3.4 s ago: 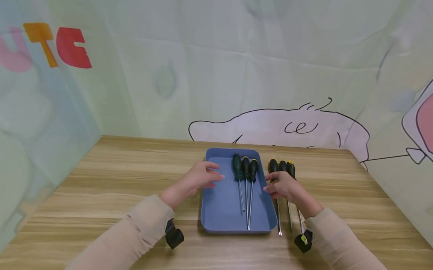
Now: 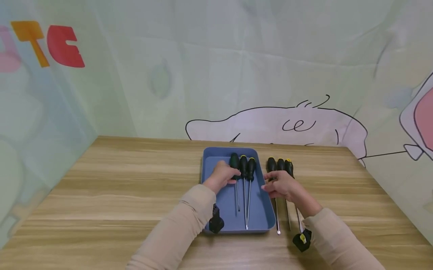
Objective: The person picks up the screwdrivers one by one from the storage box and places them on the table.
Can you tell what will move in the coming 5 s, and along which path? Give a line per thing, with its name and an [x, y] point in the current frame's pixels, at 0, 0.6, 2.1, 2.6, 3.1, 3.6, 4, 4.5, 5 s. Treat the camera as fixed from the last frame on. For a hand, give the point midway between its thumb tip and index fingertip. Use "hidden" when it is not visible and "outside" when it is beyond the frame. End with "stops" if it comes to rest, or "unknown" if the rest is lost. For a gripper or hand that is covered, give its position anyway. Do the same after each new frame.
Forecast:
green-handled screwdriver: [235, 177] [237, 173] [223, 175] [213, 175] [207, 175] [198, 175] [191, 176] [186, 178] [186, 179]
left hand: [226, 169] [228, 166] [216, 166] [206, 167] [199, 167] [191, 167] [185, 168] [180, 171] [179, 170]

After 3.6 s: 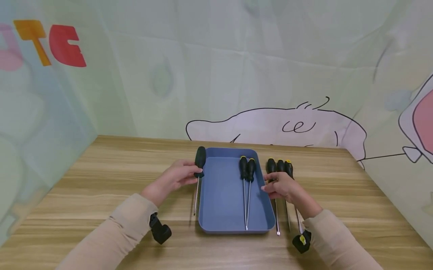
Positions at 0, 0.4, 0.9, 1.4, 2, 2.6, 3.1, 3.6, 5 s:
green-handled screwdriver: [199, 175] [192, 176] [187, 178] stops
left hand: [191, 167] [185, 168] [181, 171] [179, 170] [178, 170] [177, 165] [182, 162] [188, 160] [205, 160]

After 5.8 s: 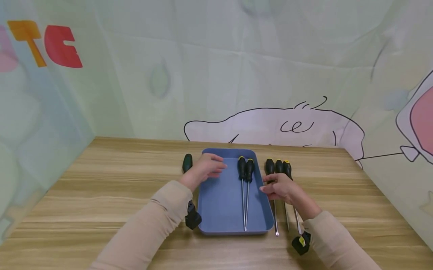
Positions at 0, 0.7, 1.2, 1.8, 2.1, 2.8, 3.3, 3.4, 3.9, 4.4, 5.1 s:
black and yellow screwdriver: [242, 182] [242, 182] [242, 182] [242, 182] [242, 182] [241, 182] [239, 182] [239, 182] [235, 179] [231, 176] [225, 172]
left hand: [216, 163] [224, 165] [229, 169] [232, 168] [233, 168] [234, 168] [232, 169] [232, 170] [226, 167] [221, 162] [217, 159]

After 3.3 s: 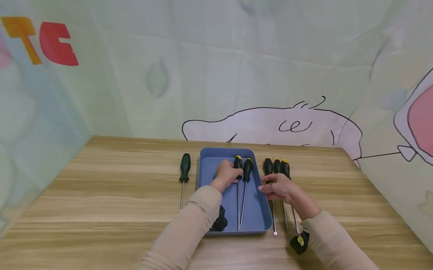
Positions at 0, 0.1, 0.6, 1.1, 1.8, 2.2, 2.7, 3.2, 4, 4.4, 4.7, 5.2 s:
black and yellow screwdriver: [237, 181] [237, 181] [233, 179] [229, 176] [223, 172] [216, 171] [208, 170] [199, 170] [188, 171] [181, 171] [177, 173] [174, 175]
left hand: [230, 169] [231, 169] [224, 166] [219, 162] [215, 159] [209, 158] [201, 158] [192, 157] [181, 159] [175, 160] [171, 162] [167, 163]

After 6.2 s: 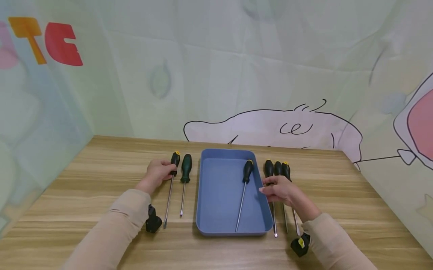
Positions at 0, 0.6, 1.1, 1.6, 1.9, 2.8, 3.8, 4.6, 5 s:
left hand: [167, 165] [168, 167] [168, 166] [167, 166] [168, 164] [176, 159] [188, 155] [198, 154] [203, 155]

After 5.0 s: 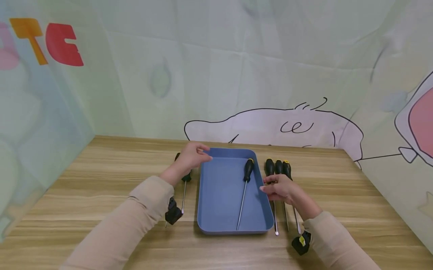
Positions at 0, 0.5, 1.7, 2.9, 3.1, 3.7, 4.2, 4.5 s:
left hand: [203, 154] [208, 155] [222, 159] [235, 169] [236, 170] [241, 175] [242, 177] [238, 176]

